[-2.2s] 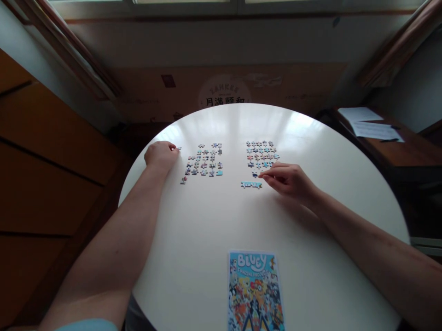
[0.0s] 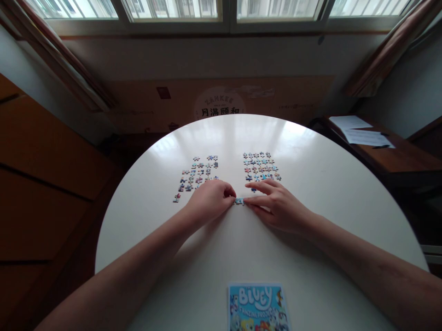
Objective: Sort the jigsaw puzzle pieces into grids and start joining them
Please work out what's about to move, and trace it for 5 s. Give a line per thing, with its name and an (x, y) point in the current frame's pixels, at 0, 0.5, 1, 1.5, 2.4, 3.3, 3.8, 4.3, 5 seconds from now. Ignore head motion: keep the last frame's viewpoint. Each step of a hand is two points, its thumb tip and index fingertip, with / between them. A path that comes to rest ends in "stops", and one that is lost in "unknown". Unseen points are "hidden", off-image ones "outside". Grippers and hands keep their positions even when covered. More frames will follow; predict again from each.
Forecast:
left hand: (231, 199)/(235, 201) (234, 198)/(236, 201) (236, 199)/(237, 200) (235, 199)/(236, 200) (241, 203)/(242, 205) (241, 218)/(243, 222) (241, 218)/(242, 220) (165, 146)/(167, 154) (162, 161)/(171, 155)
right hand: (252, 205)/(243, 204) (252, 205)/(243, 203) (253, 206)/(245, 204) (256, 202)/(250, 201) (261, 204)/(257, 206) (262, 204)/(258, 207) (262, 204)/(259, 207) (264, 199)/(257, 201) (263, 200)/(266, 210)

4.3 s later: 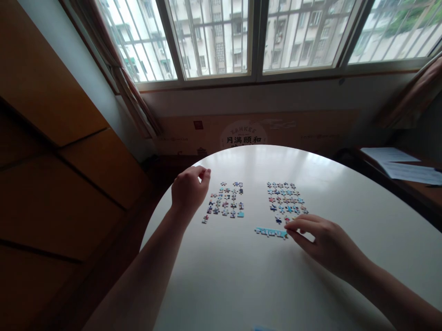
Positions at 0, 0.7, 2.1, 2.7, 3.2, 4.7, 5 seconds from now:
left hand: (207, 172)/(207, 178) (199, 183)/(206, 178) (195, 181)/(200, 177) (196, 185)/(198, 179) (196, 186)/(196, 181) (204, 185)/(210, 190) (224, 197)/(230, 205)
right hand: (293, 231)/(286, 232) (293, 232)/(296, 243) (295, 235)/(282, 233) (292, 239)/(281, 241) (293, 240)/(282, 243) stops

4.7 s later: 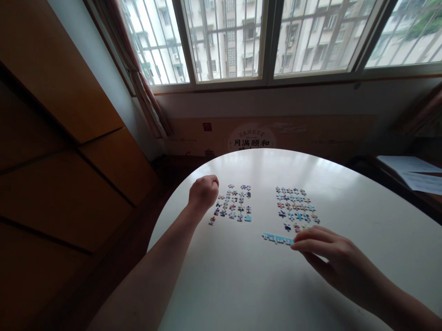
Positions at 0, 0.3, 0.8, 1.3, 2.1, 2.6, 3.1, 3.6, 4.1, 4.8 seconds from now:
light blue corner puzzle piece: (248, 219) (248, 219) (248, 219) (253, 227) (255, 229) (258, 234) (261, 233) stops
strip of joined blue puzzle pieces: (282, 240) (282, 240) (282, 240) (282, 240) (282, 240) (278, 237) (275, 235) (276, 236) (277, 235) (272, 234)
left hand: (212, 186)/(218, 191) (233, 200)/(238, 207) (249, 223)/(248, 225) (250, 221)/(254, 223) (250, 232)/(254, 231) (255, 234)/(257, 235) (256, 233)/(259, 234) (258, 234)/(261, 235) (260, 231)/(263, 236) (260, 230)/(262, 236)
right hand: (304, 249)/(293, 252) (304, 248)/(293, 252) (303, 247)/(293, 250) (303, 247)/(293, 250) (302, 247)/(291, 250) (286, 250)/(273, 240) (281, 251)/(270, 242) (281, 252)/(270, 242) (281, 252)/(271, 243) (282, 249)/(269, 240)

